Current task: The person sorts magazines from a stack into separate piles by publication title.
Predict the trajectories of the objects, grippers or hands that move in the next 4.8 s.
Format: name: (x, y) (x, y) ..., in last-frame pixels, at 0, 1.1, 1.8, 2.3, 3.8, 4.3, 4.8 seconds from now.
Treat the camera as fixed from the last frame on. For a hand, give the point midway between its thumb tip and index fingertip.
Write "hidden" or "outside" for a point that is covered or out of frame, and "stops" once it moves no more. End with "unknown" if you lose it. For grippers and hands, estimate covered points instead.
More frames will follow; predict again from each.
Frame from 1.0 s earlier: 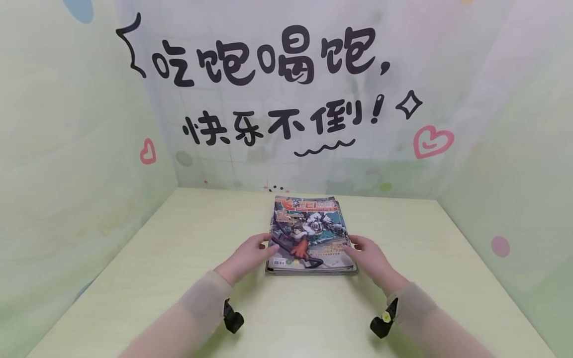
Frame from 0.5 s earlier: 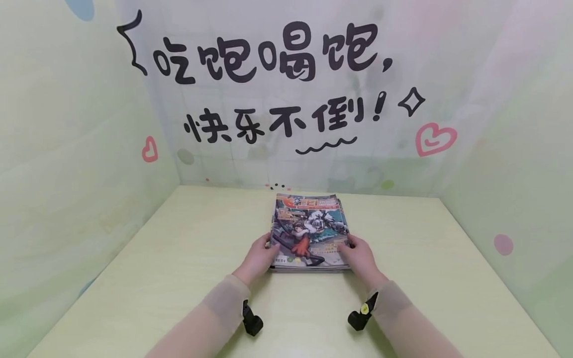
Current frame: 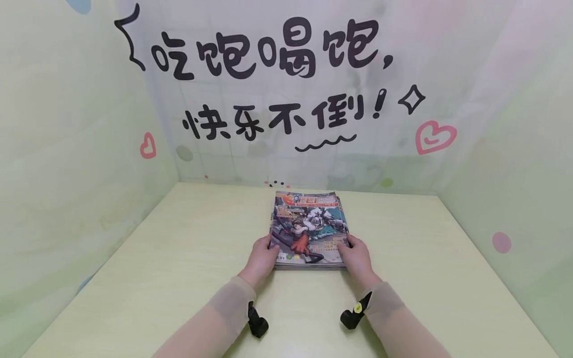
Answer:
dark comic-cover magazine: (309, 226) (309, 224) (310, 221) (314, 225) (392, 231) stops
left hand: (266, 238) (266, 237) (265, 235) (272, 240) (368, 253) (373, 257) (345, 246)
right hand: (333, 237) (334, 235) (336, 231) (343, 238) (426, 245) (428, 247) (379, 232)

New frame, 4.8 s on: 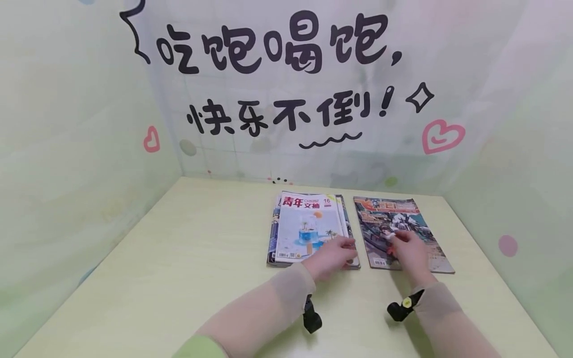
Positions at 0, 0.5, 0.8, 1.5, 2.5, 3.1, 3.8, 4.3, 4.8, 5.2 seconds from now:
white magazine with red title: (310, 226) (310, 226) (310, 226) (310, 227) (310, 226) (309, 222) (311, 224) (311, 222) (307, 219) (287, 214)
left hand: (348, 246) (300, 226) (285, 230) (270, 239) (273, 232) (271, 234) (271, 236) (270, 234) (267, 231) (246, 227)
right hand: (383, 233) (335, 231) (328, 237) (334, 242) (333, 242) (331, 241) (333, 237) (333, 233) (330, 234) (309, 227)

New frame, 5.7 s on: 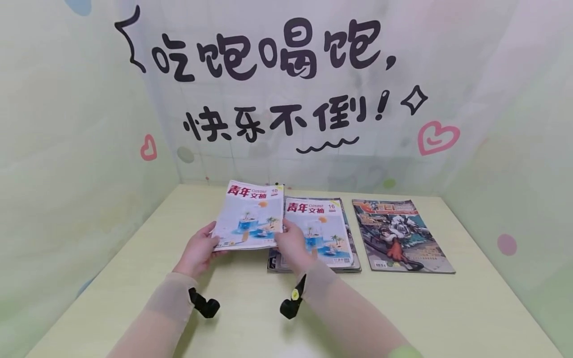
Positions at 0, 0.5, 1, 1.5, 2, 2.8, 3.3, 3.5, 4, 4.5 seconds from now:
white magazine with red title: (250, 216) (232, 221) (228, 224) stops
left hand: (208, 228) (193, 231) (188, 233) (195, 232) (248, 229) (280, 238) (279, 241) (280, 241) (279, 238) (275, 234)
right hand: (270, 225) (252, 232) (243, 241) (248, 241) (292, 233) (332, 239) stops

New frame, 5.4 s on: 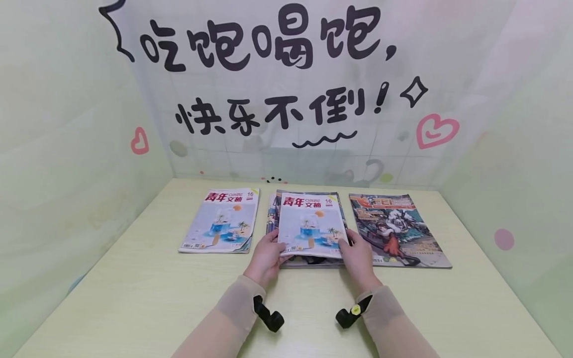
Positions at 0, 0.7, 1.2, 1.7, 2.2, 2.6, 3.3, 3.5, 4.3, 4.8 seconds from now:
white magazine with red title: (311, 224) (311, 226) (312, 228) (311, 226) (298, 223) (266, 220) (223, 222) (219, 224) stops
left hand: (272, 236) (272, 235) (272, 237) (271, 236) (255, 232) (224, 231) (181, 233) (178, 234) (176, 235) (211, 220)
right hand: (334, 232) (334, 235) (335, 237) (335, 237) (320, 232) (288, 229) (240, 233) (236, 235) (239, 239) (247, 229)

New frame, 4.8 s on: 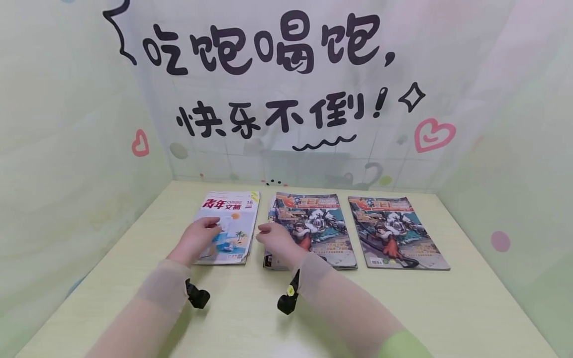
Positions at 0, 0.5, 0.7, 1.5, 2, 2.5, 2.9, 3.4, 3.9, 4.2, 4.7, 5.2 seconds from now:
left hand: (212, 222) (252, 228) (267, 231) (271, 238) (270, 238) (270, 238) (266, 235) (269, 238) stops
right hand: (248, 231) (286, 226) (301, 226) (321, 237) (328, 241) stops

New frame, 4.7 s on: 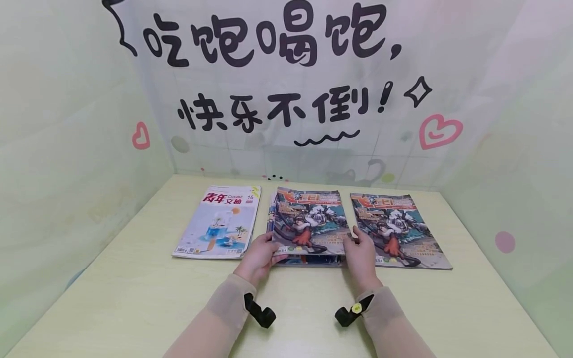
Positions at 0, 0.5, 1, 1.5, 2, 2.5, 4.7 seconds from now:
dark comic-cover magazine: (311, 221) (310, 220) (311, 224) (311, 227) (313, 226) (333, 226) (404, 244)
left hand: (269, 236) (269, 237) (269, 238) (264, 237) (268, 238) (288, 237) (369, 257)
right hand: (339, 230) (340, 234) (338, 238) (338, 238) (340, 237) (363, 236) unknown

